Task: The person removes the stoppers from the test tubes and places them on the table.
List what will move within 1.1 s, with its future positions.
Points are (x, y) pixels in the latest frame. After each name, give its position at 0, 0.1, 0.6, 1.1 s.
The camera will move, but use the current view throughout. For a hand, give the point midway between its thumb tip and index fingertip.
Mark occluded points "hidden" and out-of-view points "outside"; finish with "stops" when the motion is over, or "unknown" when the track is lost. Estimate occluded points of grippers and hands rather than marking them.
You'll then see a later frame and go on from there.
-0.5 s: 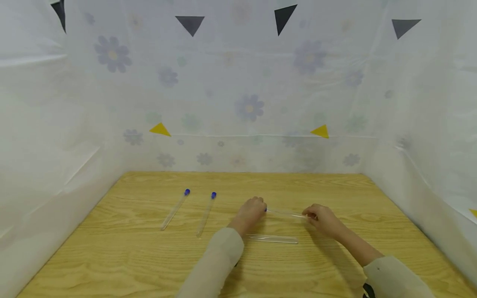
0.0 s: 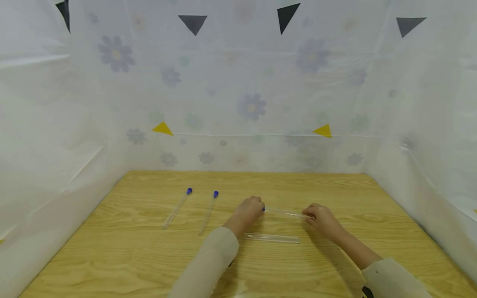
blue stopper: (263, 209) (262, 209) (257, 209) (252, 210)
right hand: (305, 218) (304, 218) (299, 216) (295, 216)

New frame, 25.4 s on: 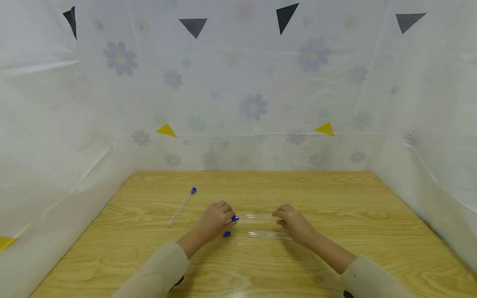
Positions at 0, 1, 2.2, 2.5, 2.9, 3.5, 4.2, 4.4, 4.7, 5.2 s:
glass test tube with blue stopper: (258, 219) (262, 228) (263, 237) (263, 238) (263, 239) stops
left hand: (238, 220) (240, 230) (241, 239) (241, 240) stops
right hand: (277, 220) (282, 231) (284, 238) (283, 238) (283, 238) (284, 242) stops

